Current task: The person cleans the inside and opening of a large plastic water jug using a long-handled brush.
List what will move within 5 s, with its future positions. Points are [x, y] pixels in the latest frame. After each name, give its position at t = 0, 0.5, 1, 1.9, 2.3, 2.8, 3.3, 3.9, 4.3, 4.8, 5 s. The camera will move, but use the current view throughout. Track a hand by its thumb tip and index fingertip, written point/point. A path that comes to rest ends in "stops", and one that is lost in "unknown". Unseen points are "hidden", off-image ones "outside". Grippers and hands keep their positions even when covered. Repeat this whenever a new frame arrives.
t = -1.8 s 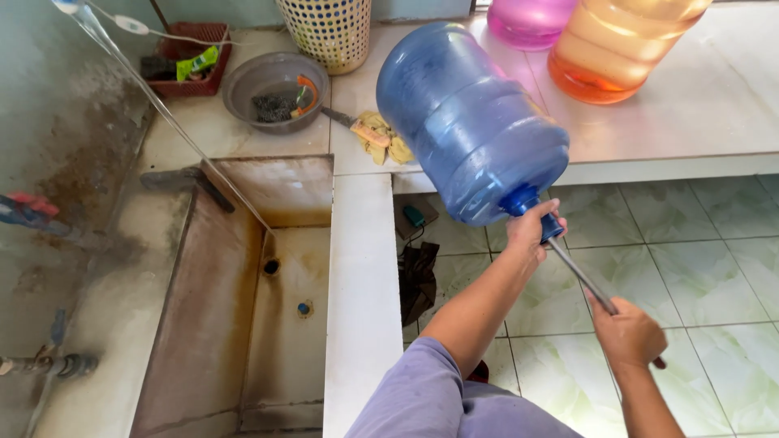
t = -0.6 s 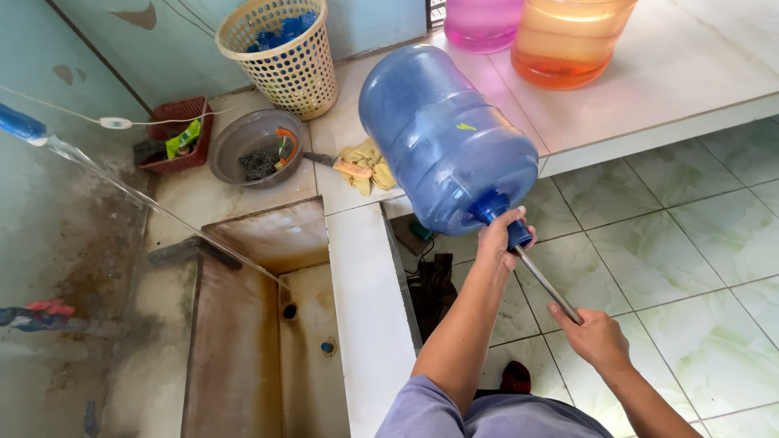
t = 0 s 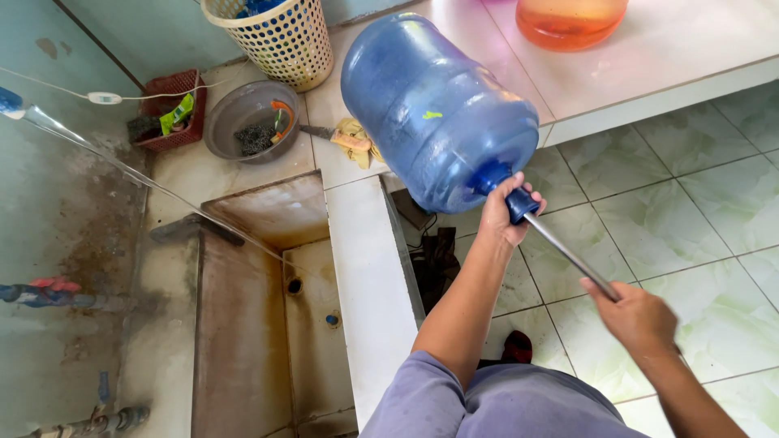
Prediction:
large blue plastic water jug: [439, 114] [442, 119] [435, 120] [430, 120] [436, 122] [435, 123] [436, 124] [432, 128] [429, 131] [429, 132] [427, 138]
long metal-handled brush: [564, 249] [567, 264] [593, 260] [570, 269] [593, 257] [566, 273] [573, 270] [569, 264] [573, 265] [557, 274] [561, 282]
left hand: [519, 176]/[521, 182] [521, 173]/[522, 178] [511, 164]/[512, 173] [506, 159]/[512, 169] [506, 162]/[511, 172] [501, 169]/[509, 175] [510, 164]/[511, 170] [513, 189]/[513, 192] [513, 192]/[514, 193] [505, 196]/[507, 193] [516, 187]/[508, 196]
right hand: [584, 285]/[604, 310] [607, 331]/[624, 359] [658, 323]/[690, 360] [619, 348]/[634, 373] [660, 327]/[689, 364] [605, 351]/[620, 382] [623, 343]/[646, 373] [623, 321]/[647, 342] [611, 318]/[643, 344] [587, 329]/[605, 356] [588, 334]/[610, 367]

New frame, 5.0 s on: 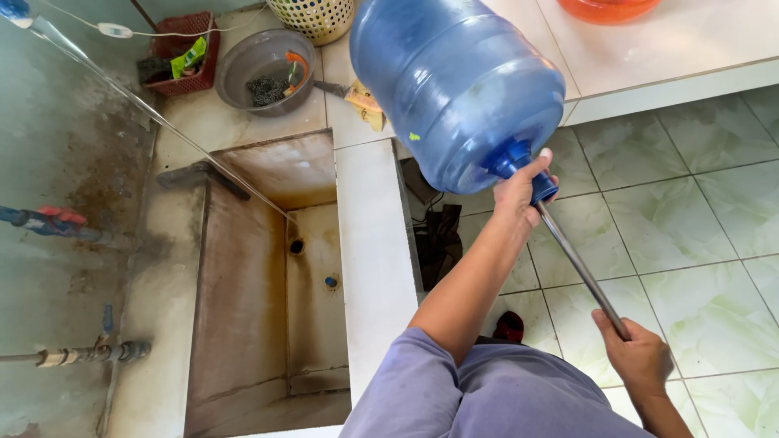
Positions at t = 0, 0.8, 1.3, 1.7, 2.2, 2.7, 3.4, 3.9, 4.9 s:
large blue plastic water jug: [458, 90] [452, 78] [463, 75] [472, 77] [472, 70] [472, 65] [457, 61] [474, 70] [473, 70]
long metal-handled brush: [575, 259] [566, 254] [563, 256] [576, 257] [588, 255] [588, 244] [579, 246] [608, 232] [598, 247]
left hand: [546, 154]/[536, 163] [547, 162]/[544, 162] [541, 167]/[541, 167] [547, 170]/[548, 175] [552, 166]/[550, 168] [553, 165]/[549, 166] [560, 140]/[548, 148] [564, 142]/[561, 149] [538, 102]/[544, 119]
right hand: [594, 314]/[611, 348] [583, 310]/[595, 338] [581, 315]/[594, 341] [608, 312]/[618, 331] [617, 301]/[630, 323] [607, 284]/[623, 317] [595, 286]/[606, 311] [645, 288]/[656, 308] [650, 348]/[665, 375]

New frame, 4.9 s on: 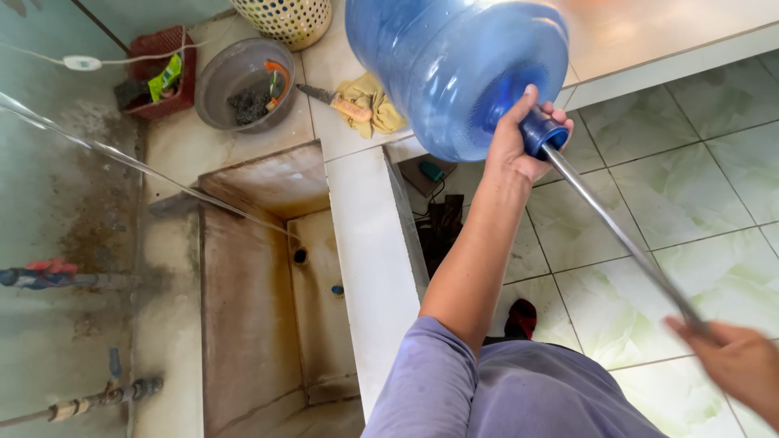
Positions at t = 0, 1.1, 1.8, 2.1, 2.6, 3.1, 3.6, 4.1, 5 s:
large blue plastic water jug: [460, 61] [470, 67] [442, 103] [436, 112] [437, 97] [442, 88] [464, 89] [440, 103] [432, 92]
long metal-handled brush: [612, 225] [609, 214] [596, 216] [620, 205] [628, 206] [641, 182] [614, 232] [615, 229] [606, 236]
left hand: [532, 85]/[540, 102] [524, 63]/[545, 82] unknown
right hand: [678, 324]/[697, 350] [662, 335]/[688, 377] [661, 338]/[682, 375] [694, 303]/[720, 336] [699, 296]/[728, 329] [746, 270]/[778, 291] [672, 334]/[707, 360] [710, 327]/[737, 349] [661, 338]/[693, 364]

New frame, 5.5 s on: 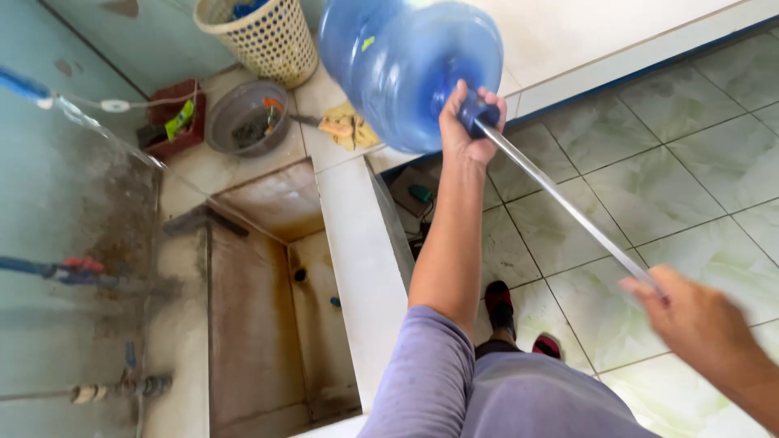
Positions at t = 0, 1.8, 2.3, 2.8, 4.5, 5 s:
large blue plastic water jug: [410, 67] [436, 81] [457, 66] [426, 98] [436, 85] [444, 88]
long metal-handled brush: [557, 197] hidden [583, 229] [590, 228] [556, 229] [589, 208]
left hand: [459, 81]/[474, 90] [515, 97]/[522, 109] [483, 95]/[506, 110] [497, 109]/[502, 118] [477, 93]/[491, 105] [495, 85]/[510, 105]

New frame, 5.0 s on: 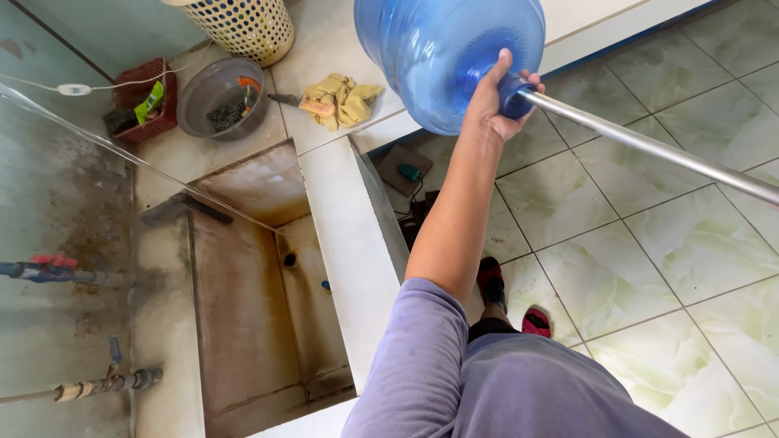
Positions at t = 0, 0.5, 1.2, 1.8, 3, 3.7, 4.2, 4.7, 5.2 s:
large blue plastic water jug: [450, 51] [454, 47] [456, 27] [447, 30] [463, 33] [444, 35] [460, 32] [431, 53] [436, 45]
long metal-handled brush: [598, 183] [626, 164] [571, 184] [578, 192] [614, 181] [596, 183] [594, 190] [567, 200] [609, 195]
left hand: [505, 48]/[520, 71] [516, 45]/[527, 61] [482, 57]/[514, 67] [507, 63]/[513, 77] [528, 63]/[532, 73] [509, 70]/[514, 79] [513, 60]/[524, 69] [499, 84]/[507, 93] [496, 79]/[503, 90]

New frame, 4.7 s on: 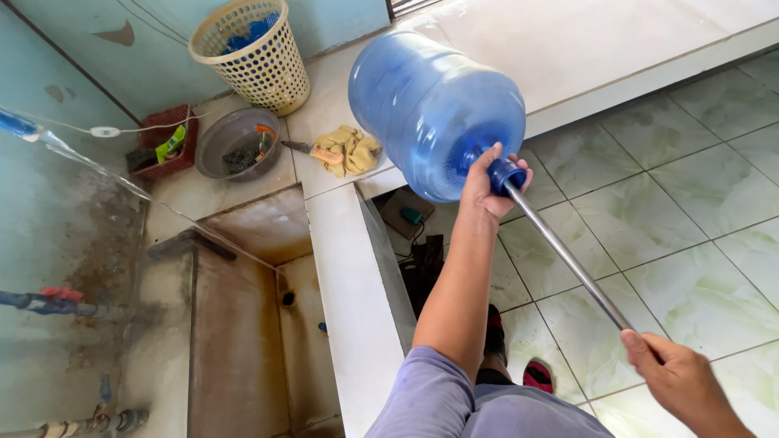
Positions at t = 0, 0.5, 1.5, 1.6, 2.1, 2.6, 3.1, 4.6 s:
large blue plastic water jug: [437, 114] [441, 108] [461, 113] [468, 118] [470, 119] [475, 120] [477, 132] [389, 44]
long metal-handled brush: [562, 252] [602, 249] [564, 270] [595, 267] [559, 282] [579, 284] [565, 274] outside
left hand: [498, 144]/[505, 152] [495, 139]/[502, 149] [495, 155]/[515, 163] [507, 163]/[519, 172] [520, 176]/[526, 184] [542, 188]/[542, 191] [544, 192]/[542, 197] [435, 21]/outside
right hand: [626, 333]/[633, 364] [681, 325]/[695, 343] [634, 372]/[651, 413] [647, 357]/[677, 390] [602, 363]/[611, 392] [610, 364]/[621, 390] [563, 320]/[588, 325] outside/[409, 12]

